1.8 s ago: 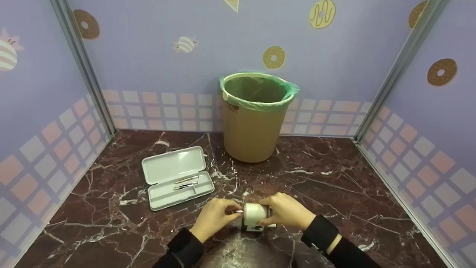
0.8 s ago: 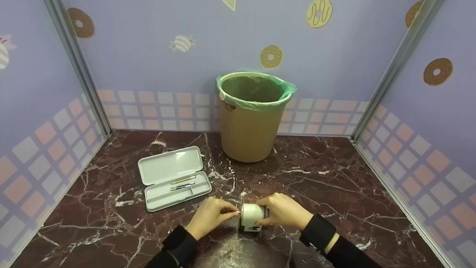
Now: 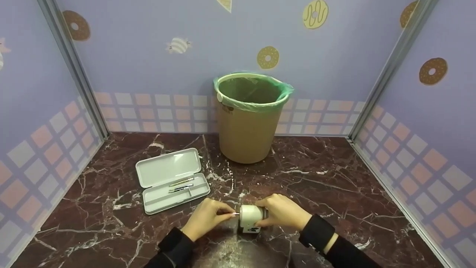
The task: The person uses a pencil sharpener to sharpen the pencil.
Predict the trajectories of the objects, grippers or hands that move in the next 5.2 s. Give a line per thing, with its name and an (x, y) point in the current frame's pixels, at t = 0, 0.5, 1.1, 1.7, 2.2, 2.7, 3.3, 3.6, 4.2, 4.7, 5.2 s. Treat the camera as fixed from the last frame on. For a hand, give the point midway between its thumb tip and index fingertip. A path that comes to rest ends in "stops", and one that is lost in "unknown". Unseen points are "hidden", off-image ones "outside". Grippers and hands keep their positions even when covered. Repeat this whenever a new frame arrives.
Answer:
red pencil: (235, 214) (235, 214) (233, 214) (234, 214) (234, 214) (233, 214) (233, 214) (233, 214) (233, 214) (232, 214) (220, 212)
left hand: (232, 212) (233, 212) (230, 212) (228, 212) (228, 212) (228, 212) (228, 213) (227, 213) (227, 212) (227, 212) (212, 210)

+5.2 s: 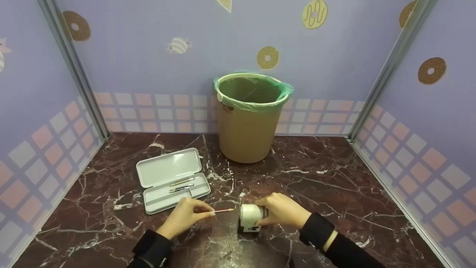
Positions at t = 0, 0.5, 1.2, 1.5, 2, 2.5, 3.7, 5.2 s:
red pencil: (221, 211) (231, 201) (255, 173) (256, 169) (254, 168) (264, 170) (255, 180) (250, 181)
left hand: (213, 210) (223, 202) (249, 178) (251, 175) (249, 173) (257, 175) (238, 189) (150, 197)
right hand: (254, 215) (255, 215) (253, 214) (252, 214) (253, 201) (264, 172) (253, 177) (248, 178)

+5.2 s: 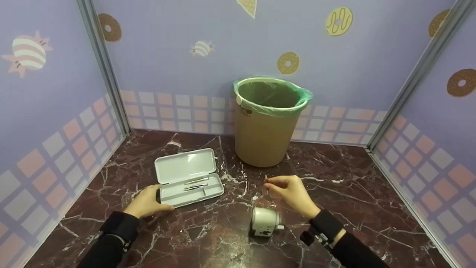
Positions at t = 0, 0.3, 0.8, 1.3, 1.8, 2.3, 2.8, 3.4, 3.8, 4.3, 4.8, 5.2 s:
red pencil: (265, 185) (252, 176) (223, 166) (200, 171) (197, 180) (195, 182) (195, 184) (194, 185) (194, 185) (195, 184) (199, 183) (199, 183)
right hand: (263, 182) (250, 174) (223, 166) (206, 168) (205, 175) (204, 177) (205, 177) (204, 177) (204, 177) (205, 175) (211, 173) (222, 170)

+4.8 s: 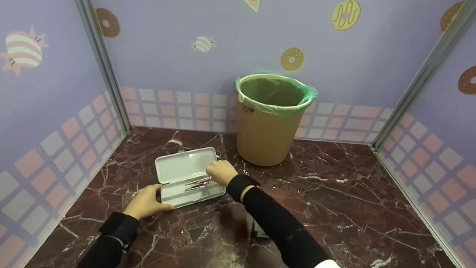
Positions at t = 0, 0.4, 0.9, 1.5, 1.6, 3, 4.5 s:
white hand-crank pencil sharpener: (260, 227) (260, 227) (260, 227) (272, 227) (273, 227) (275, 215) (271, 204)
left hand: (167, 194) (167, 194) (167, 194) (167, 194) (167, 194) (219, 197) (256, 200)
right hand: (212, 172) (223, 169) (248, 179) (264, 215) (266, 217) (271, 204) (271, 193)

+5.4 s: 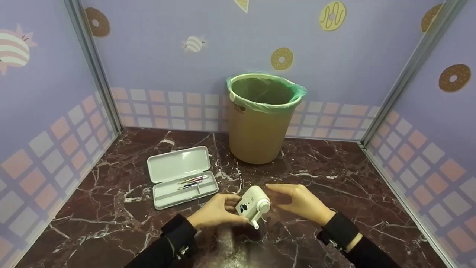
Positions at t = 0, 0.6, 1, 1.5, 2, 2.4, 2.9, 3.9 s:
white hand-crank pencil sharpener: (253, 204) (257, 221) (257, 221) (259, 217) (260, 213) stops
left hand: (242, 206) (246, 219) (246, 218) (246, 209) (253, 211) (255, 217) stops
right hand: (268, 193) (263, 210) (263, 212) (266, 210) (267, 211) (261, 211) (256, 209) (263, 213)

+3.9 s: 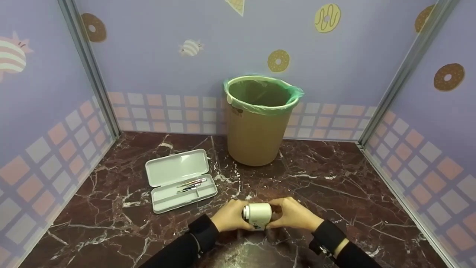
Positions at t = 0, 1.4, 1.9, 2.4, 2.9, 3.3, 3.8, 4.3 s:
right hand: (262, 215) (260, 217) (261, 217) (260, 217) (261, 217) (261, 217) (263, 217) (272, 217)

